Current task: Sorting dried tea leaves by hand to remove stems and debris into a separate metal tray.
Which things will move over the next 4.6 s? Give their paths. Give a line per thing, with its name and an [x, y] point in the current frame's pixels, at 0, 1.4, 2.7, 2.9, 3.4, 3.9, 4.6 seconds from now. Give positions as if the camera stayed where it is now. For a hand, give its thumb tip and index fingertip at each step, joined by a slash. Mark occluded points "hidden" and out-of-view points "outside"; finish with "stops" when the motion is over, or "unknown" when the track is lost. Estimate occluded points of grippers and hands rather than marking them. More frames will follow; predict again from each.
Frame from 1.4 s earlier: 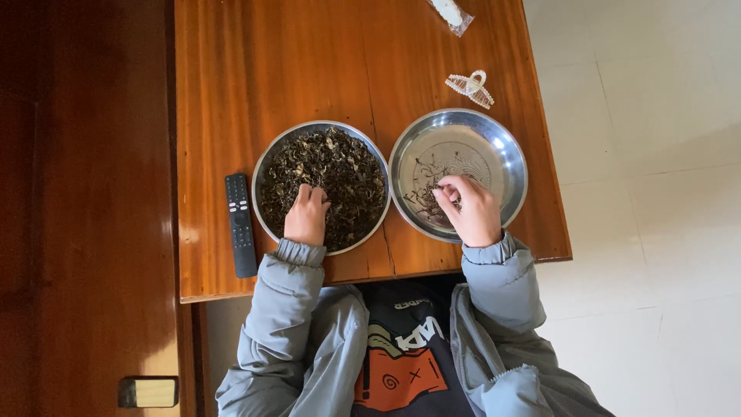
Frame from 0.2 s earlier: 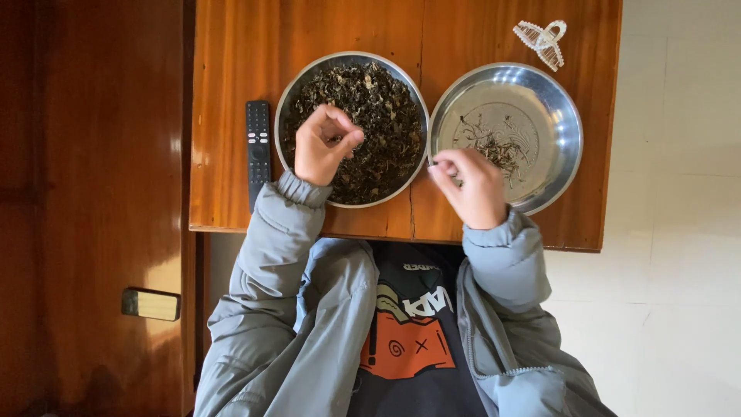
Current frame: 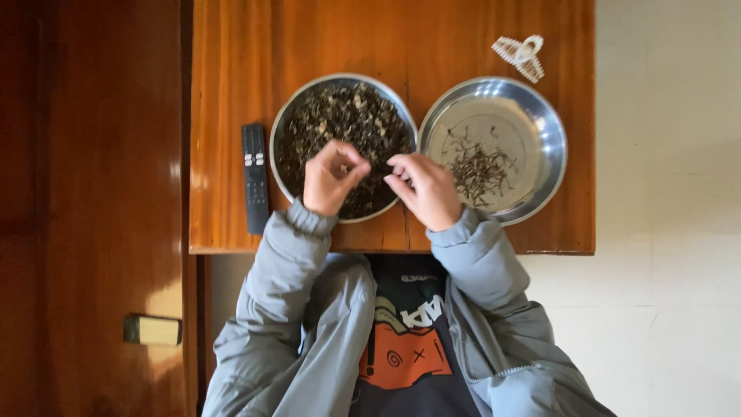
left hand: [369, 163]/[356, 156] [341, 165]/[327, 152] [336, 162]/[337, 157] [353, 162]/[340, 150] [344, 160]/[341, 152] [336, 126]/[333, 116] [339, 149]/[337, 139]
right hand: [392, 173]/[392, 163] [475, 168]/[484, 172] [465, 168]/[470, 171] [463, 169]/[468, 171] [459, 170]/[464, 172] stops

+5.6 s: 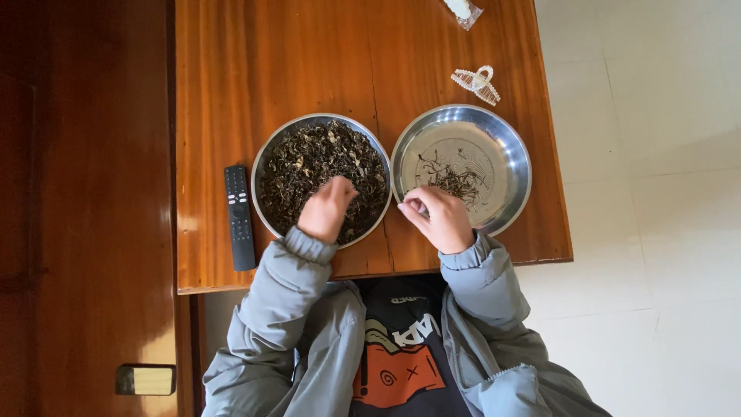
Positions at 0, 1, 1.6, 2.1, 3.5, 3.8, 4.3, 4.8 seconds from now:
dried tea stem: hidden hidden hidden hidden [397, 206] [415, 199] hidden hidden
left hand: [358, 193]/[349, 192] [314, 163]/[316, 163] [325, 165]/[324, 167] [325, 164]/[323, 169] [397, 213]/[393, 214] [388, 221]/[378, 223] [307, 198]/[303, 196] [323, 193]/[317, 192]
right hand: [403, 203]/[407, 203] [447, 179]/[451, 173] [436, 186]/[440, 182] [435, 189]/[439, 185] [399, 206]/[397, 194] [414, 195]/[414, 193] [452, 175]/[447, 172] [445, 179]/[443, 176]

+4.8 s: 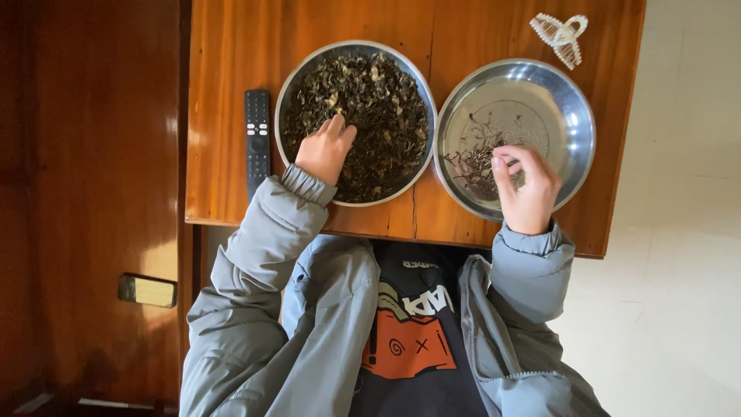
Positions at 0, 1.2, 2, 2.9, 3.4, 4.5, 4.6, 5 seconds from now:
dried tea stem: hidden hidden hidden hidden hidden [419, 172] [421, 172] [486, 154]
left hand: [352, 142]/[346, 140] [403, 166]/[406, 165] [409, 177]/[410, 175] [327, 121]/[312, 130] [335, 126]/[334, 119] [412, 172]/[411, 170] [415, 172]/[414, 171] [351, 168]/[345, 144]
right hand: [499, 154]/[498, 150] [415, 171]/[416, 167] [420, 176]/[419, 175] [510, 158]/[514, 165] [503, 155]/[505, 162] [423, 175]/[425, 172] [423, 177]/[426, 173] [487, 157]/[489, 156]

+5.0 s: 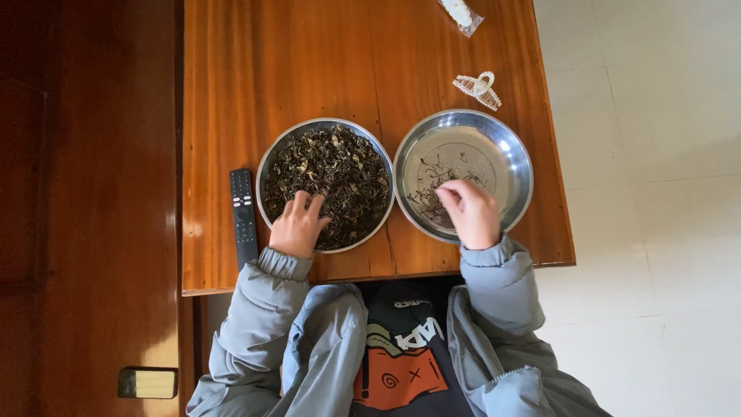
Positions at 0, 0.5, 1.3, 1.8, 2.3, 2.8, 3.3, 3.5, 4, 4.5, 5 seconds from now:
dried tea stem: hidden hidden hidden [329, 181] [349, 195] [355, 198] [354, 200] [356, 201] [396, 193] hidden hidden
dried tea stem: hidden hidden hidden hidden hidden hidden hidden hidden hidden [350, 199] [362, 209]
left hand: [328, 221]/[320, 201] [321, 213]/[323, 200] [327, 183]/[321, 180] [332, 182]/[323, 181] [340, 191]/[336, 192] [352, 194]/[346, 194] [351, 198]/[347, 195] [352, 198]/[348, 195] [337, 188]/[336, 189] [347, 197]/[342, 197] [362, 210]/[357, 209]
right hand: [440, 191]/[442, 190] [447, 189]/[449, 190] [449, 191]/[451, 190] [405, 200]/[407, 200] [361, 207]/[360, 200] [357, 198]/[359, 198] [359, 199]/[358, 201] [361, 200]/[360, 203] [395, 198]/[395, 198] [440, 186]/[444, 180] [367, 207]/[368, 206]

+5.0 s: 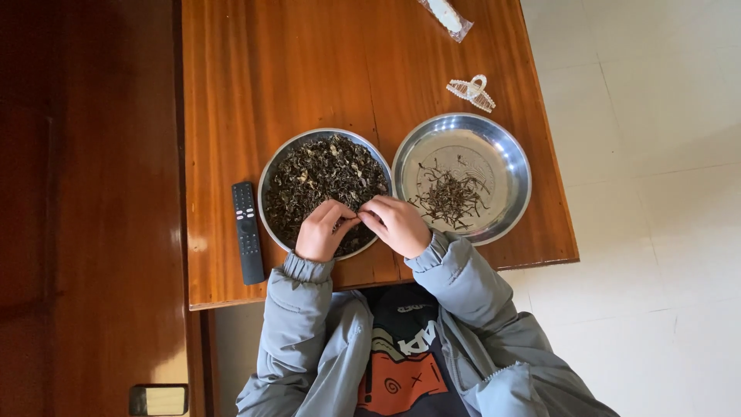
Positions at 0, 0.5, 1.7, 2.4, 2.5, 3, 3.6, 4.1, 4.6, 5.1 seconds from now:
dried tea stem: [358, 215] [359, 216] [430, 195] hidden hidden hidden hidden hidden hidden hidden
dried tea stem: hidden hidden hidden hidden hidden hidden [384, 213] [431, 190] hidden hidden
left hand: [358, 216]/[353, 215] [358, 217]/[353, 217] [321, 201]/[307, 209] [319, 200]/[309, 198] [323, 208]/[315, 203] [321, 204]/[315, 200] [385, 219]/[382, 218] [317, 202]/[305, 203] stops
right hand: [362, 212]/[363, 212] [363, 213]/[363, 214] [433, 192]/[428, 196] [441, 190]/[451, 194] [439, 190]/[449, 195] [432, 190]/[441, 196] [379, 216]/[381, 213] [433, 189]/[437, 190] [432, 193]/[437, 192] [428, 195]/[432, 195]

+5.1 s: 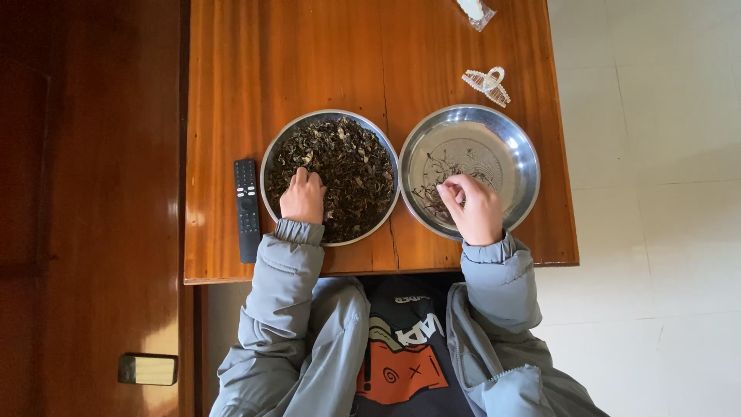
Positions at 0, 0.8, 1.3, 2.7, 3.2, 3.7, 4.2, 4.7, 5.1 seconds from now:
dried tea stem: hidden hidden hidden [395, 205] [425, 198] hidden hidden hidden hidden
left hand: [326, 189]/[316, 189] [315, 176]/[313, 175] [316, 180]/[311, 181] [396, 210]/[390, 200] [393, 216]/[388, 200] [332, 194]/[327, 178] [335, 190]/[328, 182] [334, 183]/[331, 179] [335, 181]/[329, 183]
right hand: [443, 186]/[446, 187] [442, 187]/[446, 187] [439, 186]/[444, 187] [399, 209]/[401, 202] [425, 197]/[424, 198] [462, 180]/[467, 191] [451, 183]/[457, 188] [447, 186]/[455, 188] [445, 188]/[449, 191]

